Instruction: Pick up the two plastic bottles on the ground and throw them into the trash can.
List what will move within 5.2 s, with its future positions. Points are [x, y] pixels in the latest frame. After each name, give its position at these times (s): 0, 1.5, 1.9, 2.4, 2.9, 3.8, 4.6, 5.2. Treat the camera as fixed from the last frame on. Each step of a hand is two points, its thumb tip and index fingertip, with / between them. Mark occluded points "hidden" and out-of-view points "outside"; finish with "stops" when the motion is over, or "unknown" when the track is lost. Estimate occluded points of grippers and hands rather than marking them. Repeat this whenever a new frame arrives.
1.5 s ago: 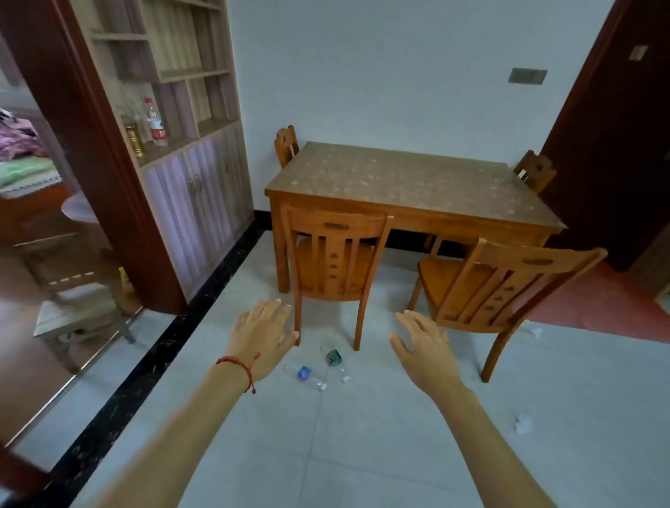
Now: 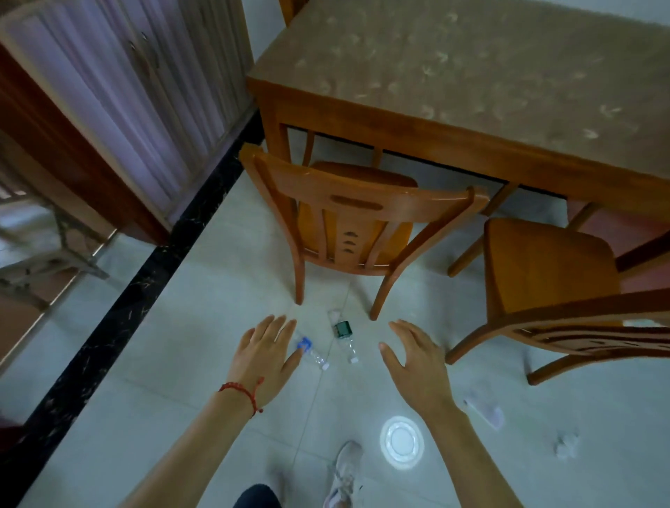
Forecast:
clear plastic bottle with blue label: [309, 349] [309, 349] [305, 347] [303, 344] [299, 344] [266, 337] [142, 297] [66, 323]
clear plastic bottle with green label: [343, 333] [343, 333] [343, 333] [344, 333] [341, 337] [333, 332] [252, 278] [169, 250]
left hand: [306, 346]/[292, 312] [311, 347]/[299, 349] [316, 345]/[311, 354] [309, 347]/[308, 350] [305, 347]/[304, 349] [272, 340]/[269, 340] [140, 298]/[144, 302] [63, 317]/[71, 323]
right hand: [379, 343]/[389, 323] [346, 347]/[349, 337] [347, 344]/[351, 336] [339, 341]/[350, 336] [337, 342]/[339, 343] [325, 338]/[330, 336] [230, 290]/[251, 287] [153, 262]/[177, 258]

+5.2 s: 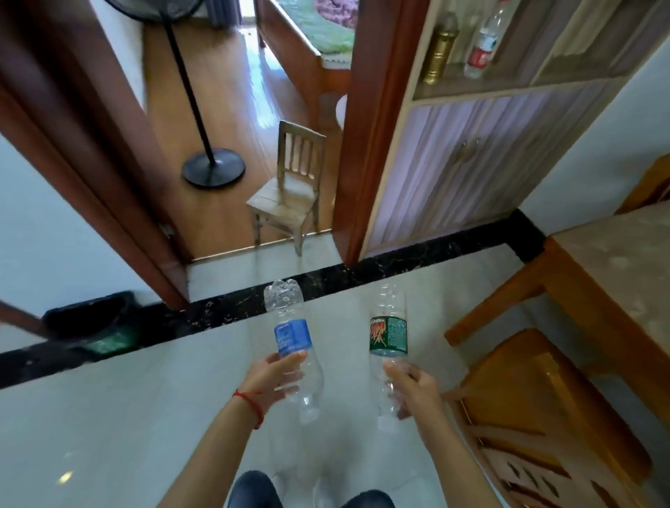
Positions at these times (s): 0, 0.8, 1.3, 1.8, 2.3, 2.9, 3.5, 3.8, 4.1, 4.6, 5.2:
clear plastic bottle with blue label: [295, 346] [13, 506] outside outside outside [23, 324] [42, 312] [64, 300] [28, 310] stops
clear plastic bottle with green label: [388, 348] [152, 399] [72, 393] [51, 312] [62, 302] [96, 308] [114, 323] [111, 321] [109, 319] [89, 324] [58, 309]
left hand: [304, 354]/[300, 354] [17, 507]/[28, 506] outside outside outside [19, 312]/[31, 324] [39, 297]/[50, 303] [40, 299]/[52, 306] [32, 313]/[28, 312] [0, 328]/[6, 332] outside
right hand: [382, 366]/[391, 364] [137, 426]/[150, 416] [33, 417]/[71, 402] [15, 317]/[44, 315] [28, 304]/[53, 307] [69, 307]/[95, 309] [90, 321]/[110, 324] [86, 319]/[105, 322] [82, 317]/[102, 319] [61, 312]/[77, 326] [49, 306]/[66, 300]

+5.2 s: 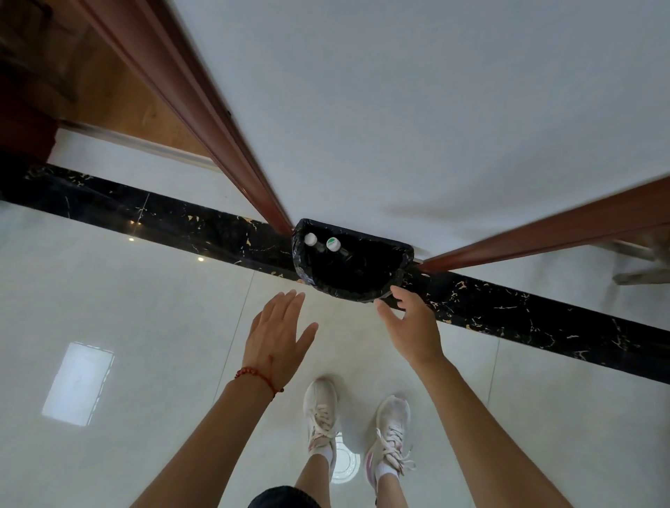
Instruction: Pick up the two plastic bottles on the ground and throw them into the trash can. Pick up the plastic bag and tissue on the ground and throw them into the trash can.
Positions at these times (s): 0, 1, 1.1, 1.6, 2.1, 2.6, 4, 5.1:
left hand: [315, 322]/[299, 293] [557, 495]/[447, 352] [594, 504]/[505, 366] outside unknown
right hand: [378, 299]/[390, 284] [665, 465]/outside outside outside unknown

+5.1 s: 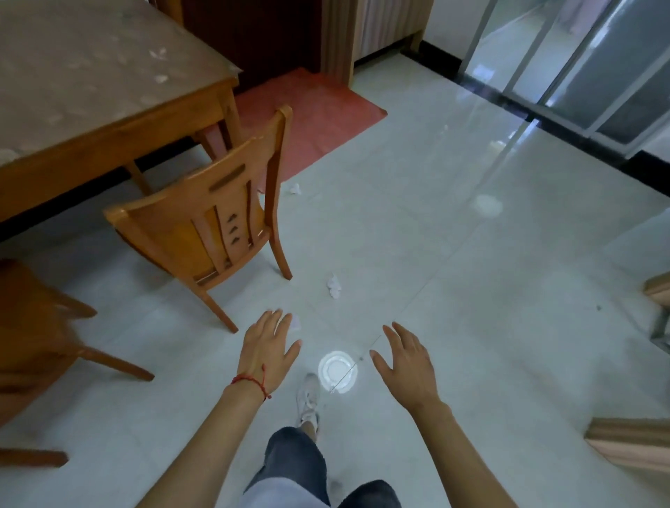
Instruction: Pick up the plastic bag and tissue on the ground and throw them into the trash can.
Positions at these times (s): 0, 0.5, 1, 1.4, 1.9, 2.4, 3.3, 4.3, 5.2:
translucent plastic bag with pink mark: [294, 325] [294, 325] [294, 325] [294, 325] [294, 325] [294, 325] [287, 323] [305, 303] [310, 306]
left hand: [300, 336]/[288, 309] [294, 248]/[282, 234] [295, 230]/[275, 225] [304, 243]/[285, 239] [299, 272]/[283, 271] [289, 299]/[277, 297] [279, 312]/[275, 331] [301, 306]/[303, 304] [307, 308]/[307, 306]
right hand: [373, 348]/[385, 323] [352, 248]/[361, 234] [350, 208]/[349, 199] [351, 213]/[346, 203] [342, 246]/[339, 236] [331, 274]/[328, 265] [317, 292]/[315, 285] [330, 286]/[328, 276] [329, 287]/[329, 287]

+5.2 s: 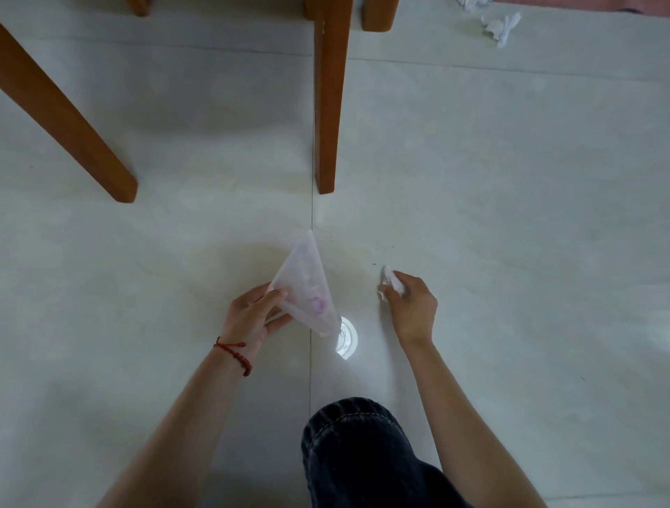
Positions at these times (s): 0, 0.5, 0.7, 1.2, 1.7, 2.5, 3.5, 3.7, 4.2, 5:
translucent plastic bag with pink mark: [307, 289] [281, 269] [258, 254] hidden hidden hidden hidden hidden hidden hidden
left hand: [285, 292]/[291, 287] [266, 283]/[270, 273] [243, 272]/[249, 266] unknown
right hand: [387, 288]/[386, 285] [372, 279]/[378, 288] [373, 275]/[381, 276] unknown

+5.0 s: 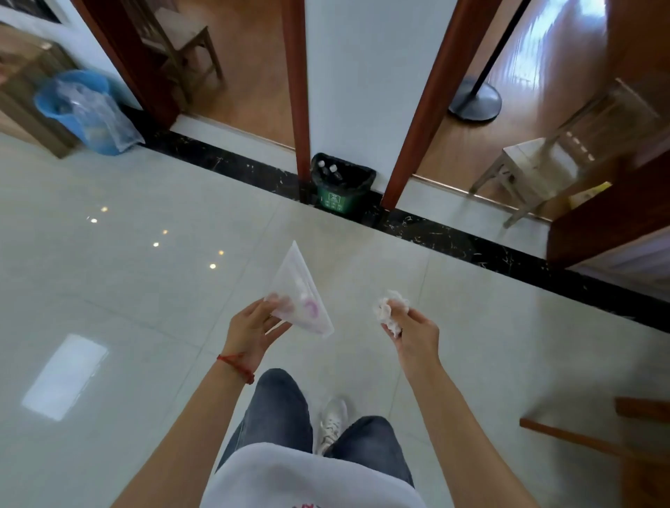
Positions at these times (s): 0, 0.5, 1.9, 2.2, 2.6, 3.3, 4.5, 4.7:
translucent plastic bag with pink mark: [299, 295] [304, 211] [333, 184] [338, 180] [353, 180] stops
crumpled white tissue: [390, 311] [364, 183] [383, 136] [385, 131] [375, 135] [350, 122] [345, 97] [345, 97]
left hand: [278, 300]/[285, 294] [279, 160]/[285, 160] [335, 127]/[334, 134] [340, 125]/[336, 137] [334, 128]/[328, 131] [318, 122]/[312, 128] [340, 100]/[333, 109] [350, 91]/[341, 108]
right hand: [384, 305]/[384, 303] [365, 189]/[364, 188] [380, 148]/[377, 152] [383, 147]/[382, 143] [373, 148]/[370, 151] [347, 129]/[347, 133] [371, 107]/[380, 112] [379, 104]/[390, 117]

